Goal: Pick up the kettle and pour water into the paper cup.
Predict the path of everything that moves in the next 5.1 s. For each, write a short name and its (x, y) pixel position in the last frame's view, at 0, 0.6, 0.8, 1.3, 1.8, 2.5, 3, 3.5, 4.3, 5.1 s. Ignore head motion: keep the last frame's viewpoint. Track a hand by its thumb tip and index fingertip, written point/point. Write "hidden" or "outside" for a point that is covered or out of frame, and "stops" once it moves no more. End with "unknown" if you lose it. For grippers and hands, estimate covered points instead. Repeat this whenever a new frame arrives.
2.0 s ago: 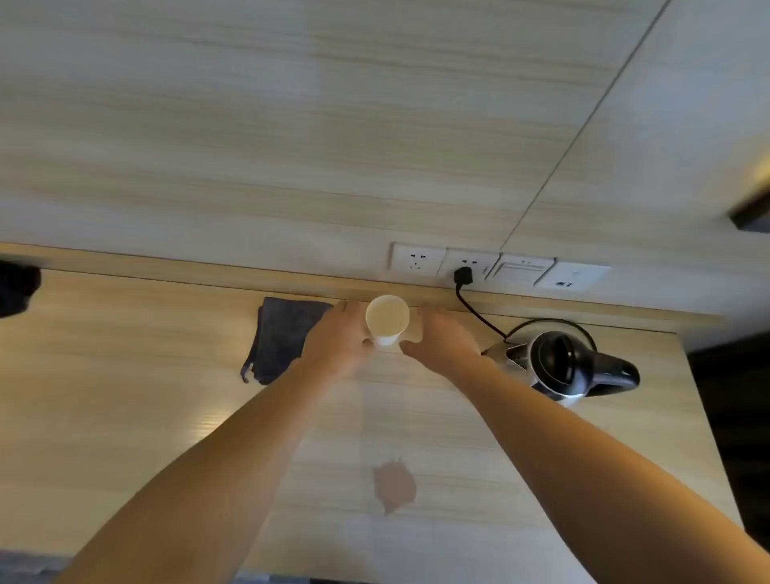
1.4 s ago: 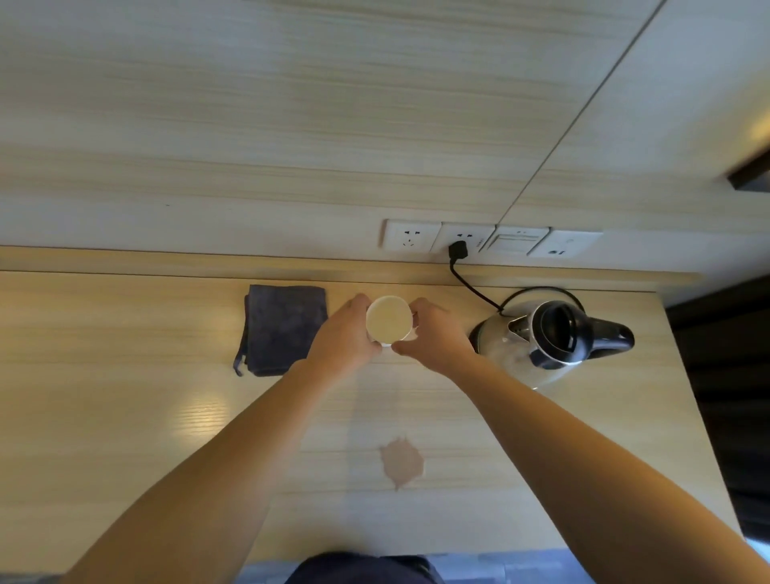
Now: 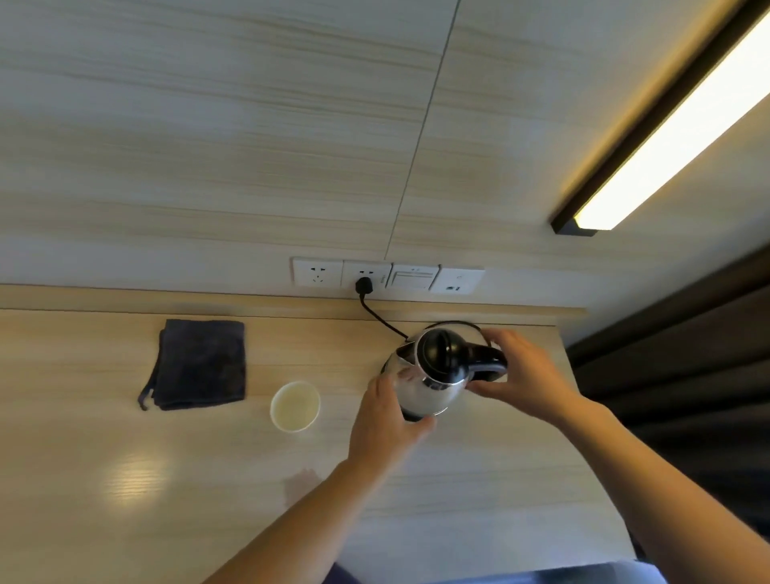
steel electric kettle with black handle: (431, 371) (428, 373) (413, 380) (372, 419) (380, 434) (374, 435) (374, 426) (374, 422) stops
left hand: (436, 418)/(405, 373) (456, 406)/(407, 366) (442, 416)/(397, 378) (377, 438)/(351, 417) (362, 449)/(354, 454) (354, 446)/(344, 461) (357, 441)/(345, 463) (364, 441)/(350, 453) (361, 436)/(357, 447) (354, 437)/(361, 442)
right hand: (466, 385)/(480, 331) (463, 381)/(454, 344) (443, 383)/(435, 349) (361, 409)/(365, 389) (344, 413)/(364, 402) (333, 410)/(355, 396) (330, 406)/(351, 390) (325, 403)/(343, 384) (320, 401)/(337, 374) (321, 403)/(338, 375)

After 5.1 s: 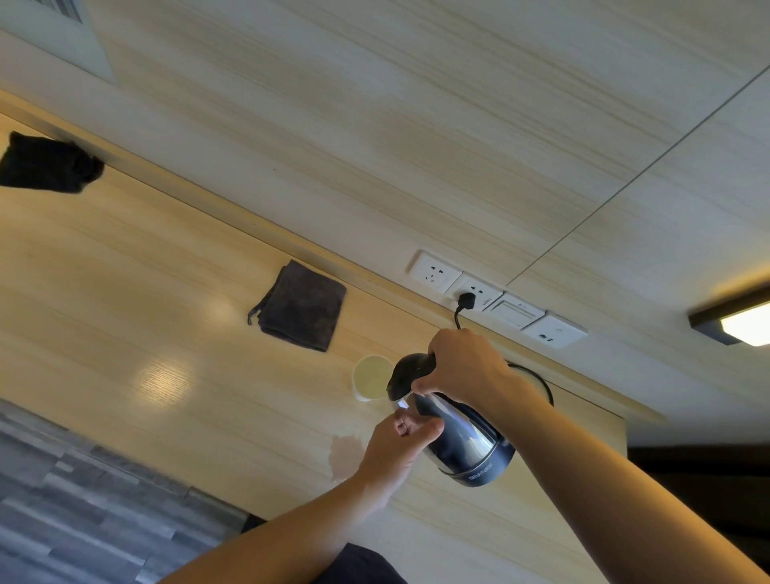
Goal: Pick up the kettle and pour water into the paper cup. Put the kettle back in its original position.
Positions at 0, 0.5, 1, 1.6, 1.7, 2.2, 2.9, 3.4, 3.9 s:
white paper cup: (372, 379) (372, 379) (372, 379) (372, 379) (372, 379) (372, 379) (374, 379) (394, 343) (397, 332)
steel electric kettle with black handle: (451, 423) (447, 412) (494, 402) (502, 410) (501, 410) (508, 412) stops
left hand: (439, 425)/(429, 434) (456, 445)/(439, 414) (506, 438)/(490, 399) (516, 449)/(492, 405) (516, 449)/(488, 403) (431, 428)/(431, 364) (363, 400)/(374, 360) (382, 361)/(393, 330) (386, 350)/(396, 322)
right hand: (414, 384)/(437, 366) (462, 407)/(464, 386) (533, 423)/(543, 393) (546, 433)/(560, 403) (545, 434)/(556, 403) (466, 425)/(481, 381) (372, 401)/(392, 373) (390, 364)/(409, 341) (395, 354)/(412, 330)

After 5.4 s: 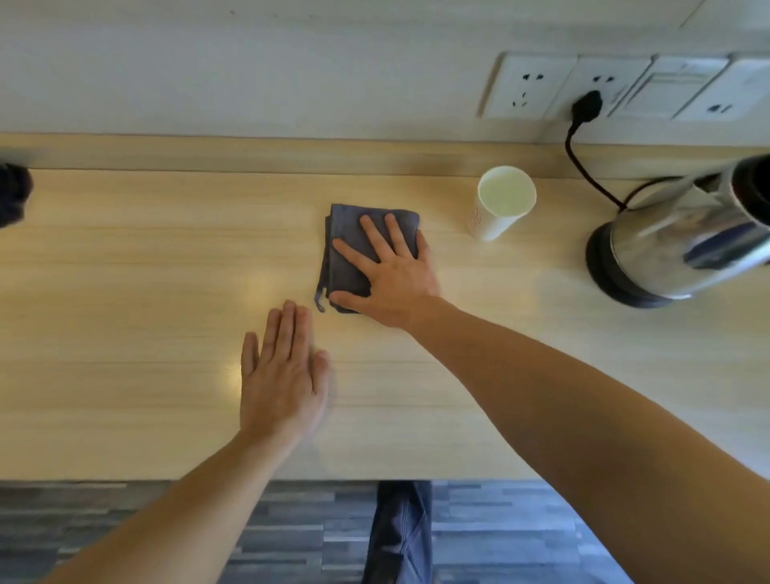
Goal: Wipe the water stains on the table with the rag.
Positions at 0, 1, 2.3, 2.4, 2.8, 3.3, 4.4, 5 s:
dark gray rag: (371, 255) (392, 430) (496, 304) (496, 304) (498, 320) (499, 381) (576, 493) (548, 281)
left hand: (316, 346)/(299, 307) (315, 347)/(296, 305) (382, 361)/(364, 320) (382, 361)/(365, 317) (381, 361)/(364, 317) (376, 363)/(362, 320) (472, 362)/(455, 315) (477, 359)/(458, 313)
right hand: (335, 292)/(341, 236) (367, 471)/(368, 419) (458, 291)/(471, 259) (449, 302)/(465, 257) (446, 331)/(462, 276) (448, 400)/(461, 337) (570, 452)/(570, 486) (506, 300)/(519, 252)

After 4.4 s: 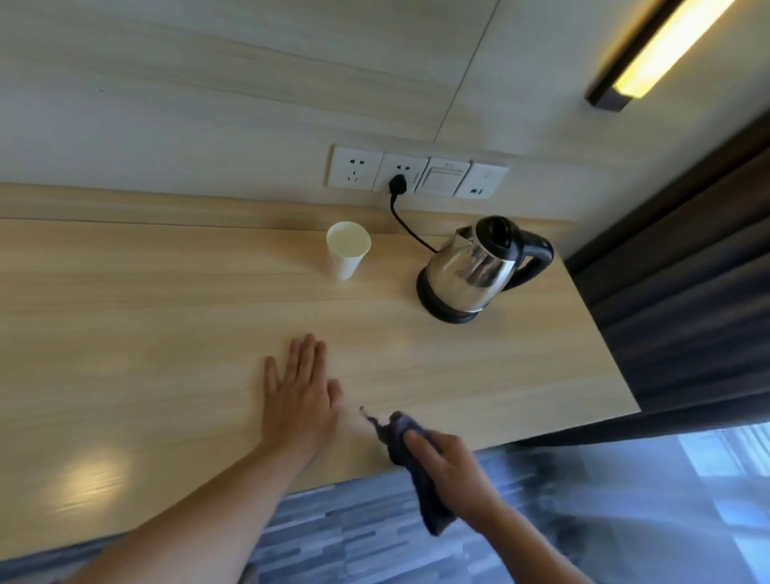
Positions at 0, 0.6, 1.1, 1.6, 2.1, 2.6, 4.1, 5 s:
dark gray rag: (415, 467) (393, 310) (408, 354) (430, 414) (469, 464) (505, 340) (540, 378) (516, 383)
left hand: (332, 379)/(318, 343) (337, 376)/(321, 340) (334, 377)/(319, 339) (331, 375)/(319, 339) (408, 370)/(389, 335) stops
right hand: (402, 430)/(409, 461) (358, 326)/(367, 289) (375, 376)/(379, 329) (397, 440)/(388, 397) (461, 439)/(454, 467) (480, 334)/(476, 319) (552, 360)/(529, 362) (485, 382)/(491, 355)

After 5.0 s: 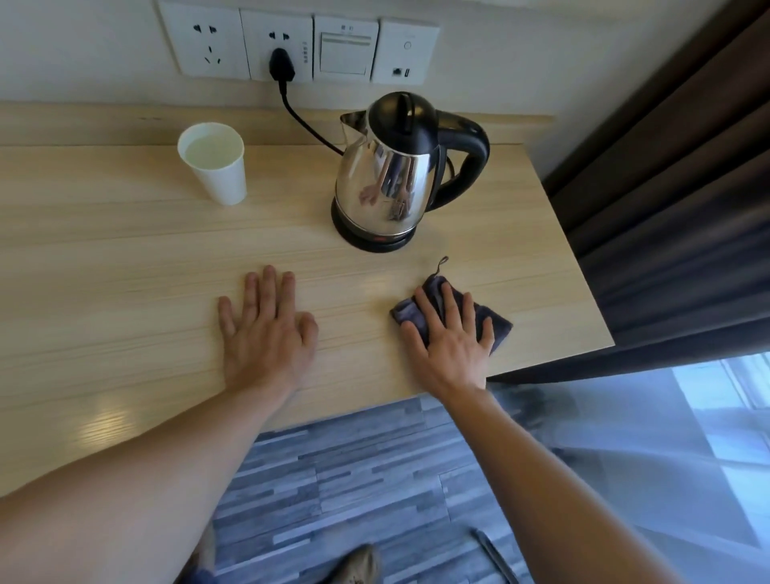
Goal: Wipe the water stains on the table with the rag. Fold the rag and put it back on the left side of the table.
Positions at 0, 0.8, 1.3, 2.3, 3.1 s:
dark gray rag: (449, 319) (199, 404) outside (35, 182) (111, 174)
left hand: (302, 311)/(282, 272) (35, 349)/(57, 317) outside outside (94, 177)/(86, 151)
right hand: (408, 319)/(422, 287) (122, 419)/(163, 378) outside (97, 144)/(91, 153) (115, 182)/(150, 146)

